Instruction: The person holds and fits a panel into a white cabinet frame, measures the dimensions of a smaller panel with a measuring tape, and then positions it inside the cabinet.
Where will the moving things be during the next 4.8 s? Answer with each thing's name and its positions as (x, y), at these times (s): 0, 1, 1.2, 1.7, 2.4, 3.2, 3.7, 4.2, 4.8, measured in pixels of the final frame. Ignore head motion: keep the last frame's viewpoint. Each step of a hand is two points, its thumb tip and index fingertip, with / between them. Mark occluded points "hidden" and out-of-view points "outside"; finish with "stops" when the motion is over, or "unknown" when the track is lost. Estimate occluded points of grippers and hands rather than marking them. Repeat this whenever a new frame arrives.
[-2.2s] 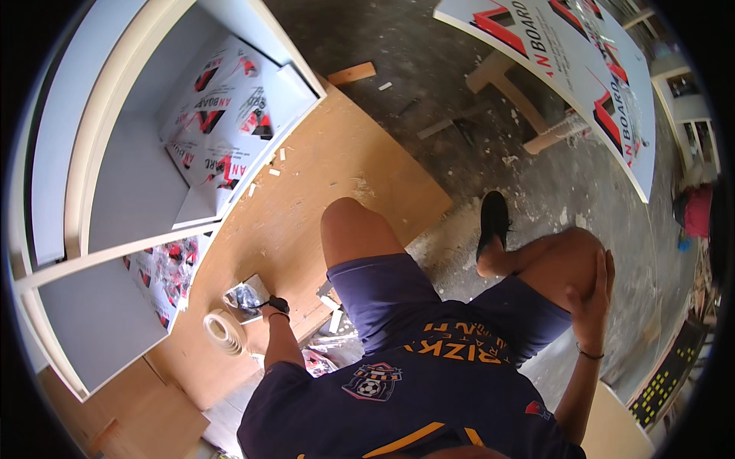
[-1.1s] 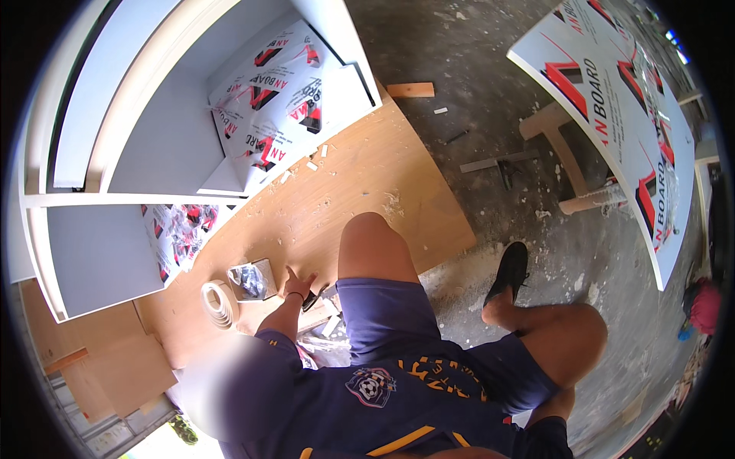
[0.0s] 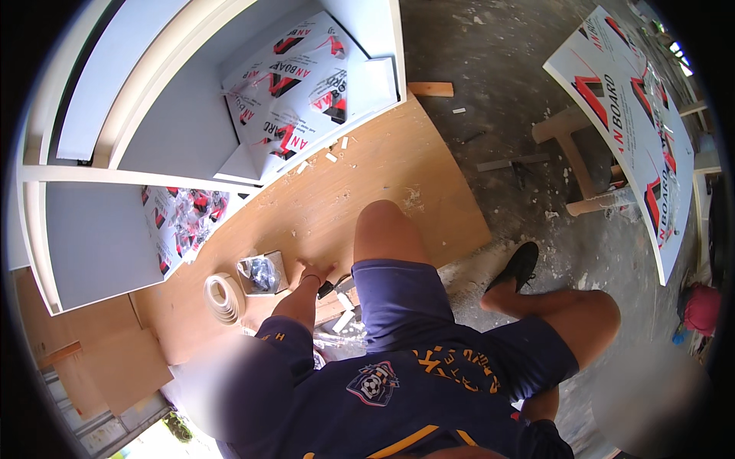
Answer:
right hand: (562, 339)/(562, 345) (587, 324)/(599, 336) (645, 313)/(654, 313) (657, 233)/(667, 233) (658, 234)/(667, 233) (603, 395)/(600, 365) outside (650, 242)/(624, 227) (649, 208)/(648, 199)

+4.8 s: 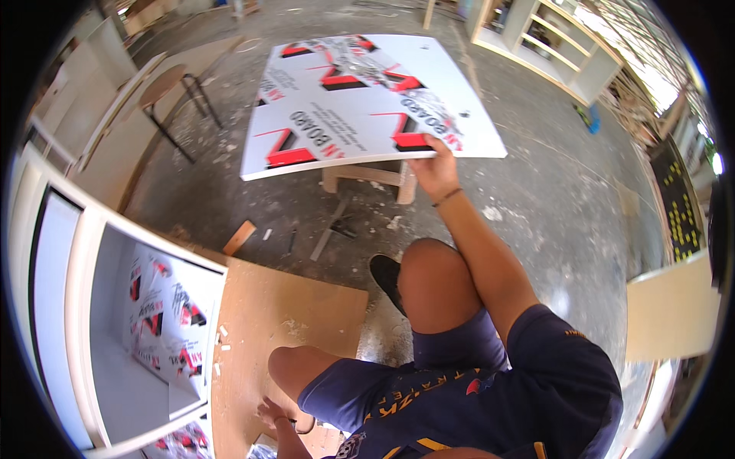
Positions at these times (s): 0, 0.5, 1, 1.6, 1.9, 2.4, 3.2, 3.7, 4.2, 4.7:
white panel with red and black AN BOARD film: (365, 92) (362, 138) (359, 210) (303, 342) (294, 375) (256, 387) (244, 377) (253, 375) (255, 374) (258, 366)
left hand: (262, 396)/(265, 405) (199, 234)/(244, 221) (259, 344)/(268, 316) outside outside outside outside outside outside outside
right hand: (429, 137)/(423, 132) (515, 171)/(499, 166) (486, 51)/(464, 62) (278, 193)/(287, 211) (263, 243)/(265, 254) (230, 270)/(231, 281) (228, 268)/(227, 278) (234, 265)/(230, 280) (252, 271)/(244, 283) (246, 287)/(238, 290)

